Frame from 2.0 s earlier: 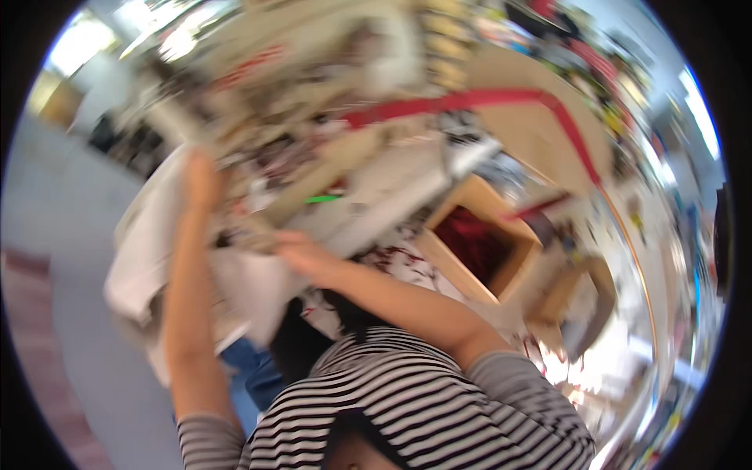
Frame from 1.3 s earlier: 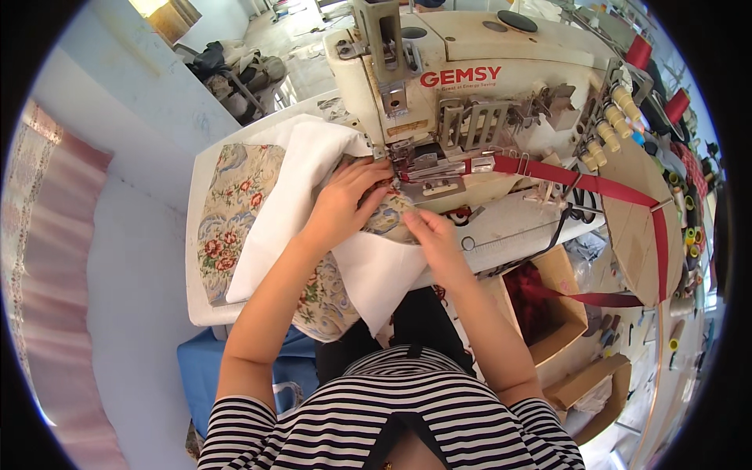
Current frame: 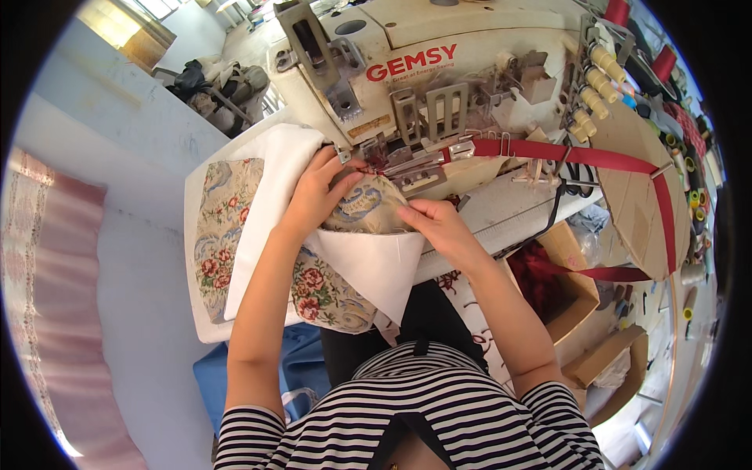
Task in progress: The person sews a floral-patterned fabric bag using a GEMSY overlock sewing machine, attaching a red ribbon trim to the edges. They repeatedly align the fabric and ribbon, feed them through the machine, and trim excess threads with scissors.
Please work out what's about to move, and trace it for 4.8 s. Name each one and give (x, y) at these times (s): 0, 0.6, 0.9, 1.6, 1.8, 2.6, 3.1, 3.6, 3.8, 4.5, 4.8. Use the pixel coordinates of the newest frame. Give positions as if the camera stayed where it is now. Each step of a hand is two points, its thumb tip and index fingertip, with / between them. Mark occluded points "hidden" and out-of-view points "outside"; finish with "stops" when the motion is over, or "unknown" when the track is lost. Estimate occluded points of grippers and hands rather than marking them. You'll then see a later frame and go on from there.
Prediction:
floral fabric piece with white lining: (305, 229) (299, 235) (295, 230) (288, 224) (285, 221) (288, 242) (288, 249) (289, 244) (286, 242) (290, 228) (306, 262)
long red ribbon trim: (587, 156) (587, 156) (587, 156) (587, 156) (587, 156) (587, 156) (574, 176) (587, 232) stops
left hand: (358, 180)/(358, 168) (345, 207)/(333, 169) (342, 185)/(327, 151) (374, 213)/(381, 195) (364, 195)/(369, 183) (401, 298)/(387, 294) (399, 303)/(391, 299) (375, 216)/(371, 198) (361, 209)/(358, 193) (361, 277)/(347, 269) (370, 223)/(364, 201)
right hand: (401, 211)/(399, 225) (408, 258)/(400, 263) (405, 249)/(397, 254) (405, 238)/(388, 237) (395, 225)/(376, 226) (631, 188)/(631, 174) (571, 186)/(567, 174) (394, 250)/(383, 255) (415, 249)/(403, 256) (390, 229)/(385, 235) (403, 247)/(388, 253)

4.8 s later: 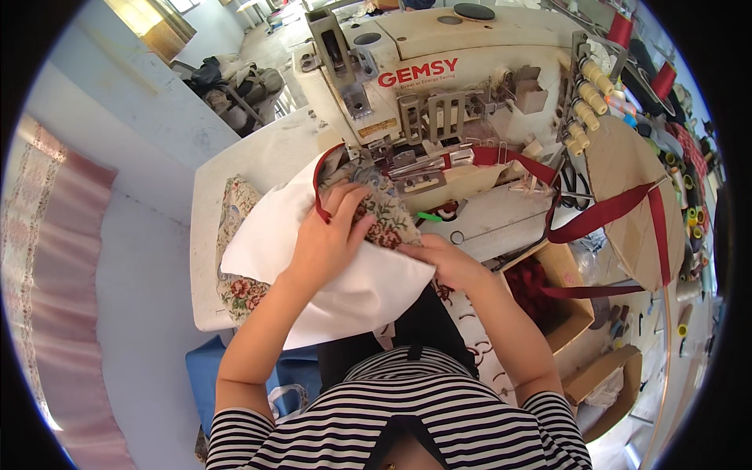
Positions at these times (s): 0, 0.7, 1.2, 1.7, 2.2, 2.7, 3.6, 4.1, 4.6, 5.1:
floral fabric piece with white lining: (308, 253) (300, 244) (302, 255) (300, 256) (299, 253) (296, 251) (298, 246) (299, 247) (295, 243) (295, 242)
small green-handled pointed tool: (428, 216) (428, 216) (423, 214) (467, 251) (448, 234) (440, 245) (415, 217) (406, 210) (415, 217) (412, 212)
left hand: (371, 219)/(367, 197) (391, 292)/(382, 278) (381, 278)/(380, 264) (397, 278)/(406, 249) (403, 278)/(412, 256) (399, 256)/(402, 237) (401, 254)/(406, 241) (401, 260)/(406, 248) (402, 251)/(411, 239) (396, 248)/(403, 233)
right hand: (401, 245)/(387, 251) (385, 239)/(374, 248) (423, 217)/(429, 211) (471, 258)/(471, 245) (450, 241)/(448, 226) (441, 252)/(439, 236) (417, 221)/(413, 196) (409, 217)/(406, 192) (418, 222)/(412, 198) (415, 217)/(410, 194)

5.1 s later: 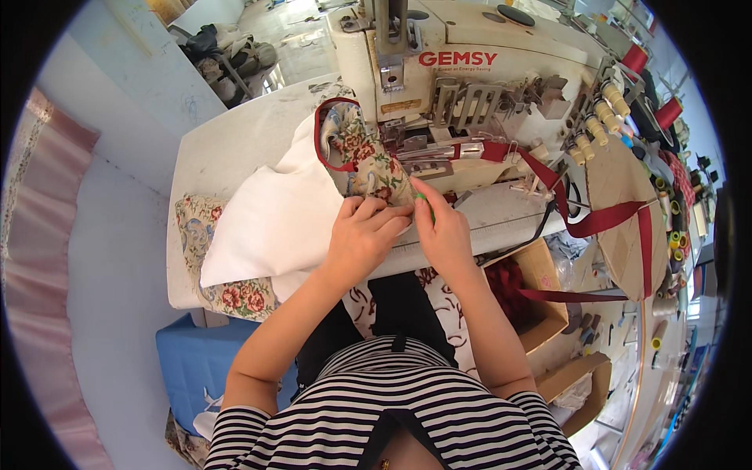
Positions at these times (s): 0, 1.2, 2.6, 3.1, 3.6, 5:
small green-handled pointed tool: (421, 197) (422, 200) (415, 189) (414, 184) (407, 186) (466, 213)
left hand: (394, 233)/(404, 218) (392, 222)/(399, 212) (391, 213)/(397, 198) (392, 213)/(399, 197) (397, 212)/(401, 197) (391, 194)/(389, 179)
right hand: (417, 203)/(414, 180) (419, 207)/(417, 183) (415, 196)/(411, 175) (412, 187)/(410, 168) (415, 191)/(404, 168) (469, 217)/(469, 210)

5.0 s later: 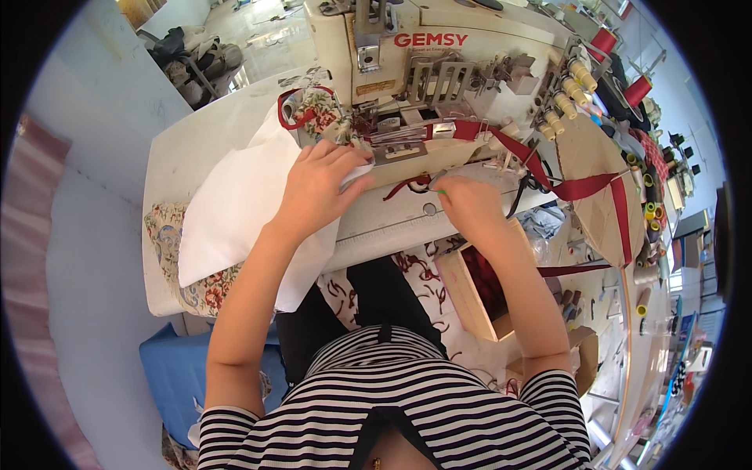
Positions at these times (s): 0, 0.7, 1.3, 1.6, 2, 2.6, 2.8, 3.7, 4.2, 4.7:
floral fabric piece with white lining: (253, 206) (266, 213) (314, 236) (313, 234) (320, 226) (243, 198) (256, 189) (292, 200) (289, 209) (281, 191)
left hand: (364, 177)/(362, 162) (308, 191)/(311, 185) (331, 164)/(328, 124) (317, 152)/(313, 118) (332, 290)/(343, 279) (181, 181)/(174, 157) (184, 191)/(183, 169) (295, 227)/(315, 215) (347, 178)/(351, 163) (339, 172)/(336, 164)
right hand: (442, 196)/(441, 189) (379, 191)/(390, 193) (388, 232)/(370, 233) (381, 217)/(365, 217) (381, 229)/(369, 214) (361, 274)/(371, 255) (376, 287)/(370, 269) (416, 209)/(413, 196) (388, 229)/(374, 232) (370, 203)/(370, 221)

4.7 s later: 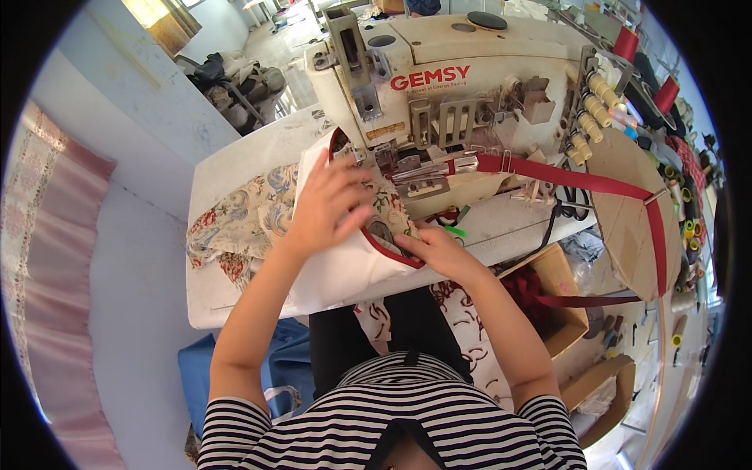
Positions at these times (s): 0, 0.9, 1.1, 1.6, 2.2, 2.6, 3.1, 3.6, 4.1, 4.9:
floral fabric piece with white lining: (308, 229) (304, 228) (297, 218) (283, 220) (290, 228) (293, 228) (293, 227) (294, 225) (301, 225) (293, 217)
large black-handled scissors: (572, 204) (572, 204) (572, 204) (572, 204) (578, 234) (475, 315) (424, 267) (427, 268) (441, 272) (434, 269)
left hand: (362, 211)/(359, 203) (362, 201)/(357, 192) (385, 267)/(372, 259) (349, 255)/(351, 236) (385, 260)/(376, 239) (393, 252)/(391, 244) (390, 252)/(391, 244) (394, 253)/(395, 246) (398, 248)/(408, 236) (389, 219)/(388, 212)
right hand: (396, 239)/(397, 255) (394, 216)/(376, 225) (381, 267)/(365, 264) (553, 242)/(553, 234) (578, 237)/(574, 241) (468, 335)/(480, 312) (430, 294)/(444, 268) (428, 286)/(441, 276) (437, 285)/(442, 283) (439, 282)/(451, 272)

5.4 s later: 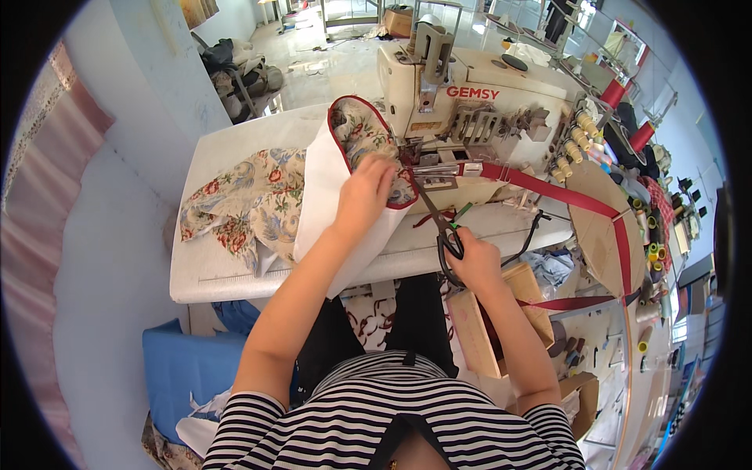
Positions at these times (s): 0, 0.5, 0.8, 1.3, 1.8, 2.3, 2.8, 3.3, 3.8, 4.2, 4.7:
floral fabric piece with white lining: (308, 202) (301, 204) (301, 196) (291, 203) (281, 205) (291, 214) (291, 214) (290, 216) (229, 172) (268, 197) (284, 182)
large black-handled scissors: (443, 229) (422, 222) (420, 220) (411, 217) (401, 181) (527, 307) (548, 223) (531, 231) stops
left hand: (391, 171)/(389, 167) (385, 147)/(380, 137) (369, 122)/(362, 117) (345, 120)/(339, 117) (320, 128)/(317, 125) (228, 219)/(227, 204) (189, 276)/(186, 268) (169, 253)/(176, 256) (121, 204)/(136, 205) (248, 251)/(241, 252) (287, 223)/(277, 215)
right hand: (443, 249)/(457, 239) (424, 249)/(440, 240) (420, 243)/(435, 241) (412, 245)/(401, 249) (394, 199)/(381, 213) (521, 300)/(523, 299) (549, 224)/(558, 218) (334, 236)/(330, 226) (273, 29)/(285, 13) (287, 224)/(285, 197) (308, 181)/(310, 177)

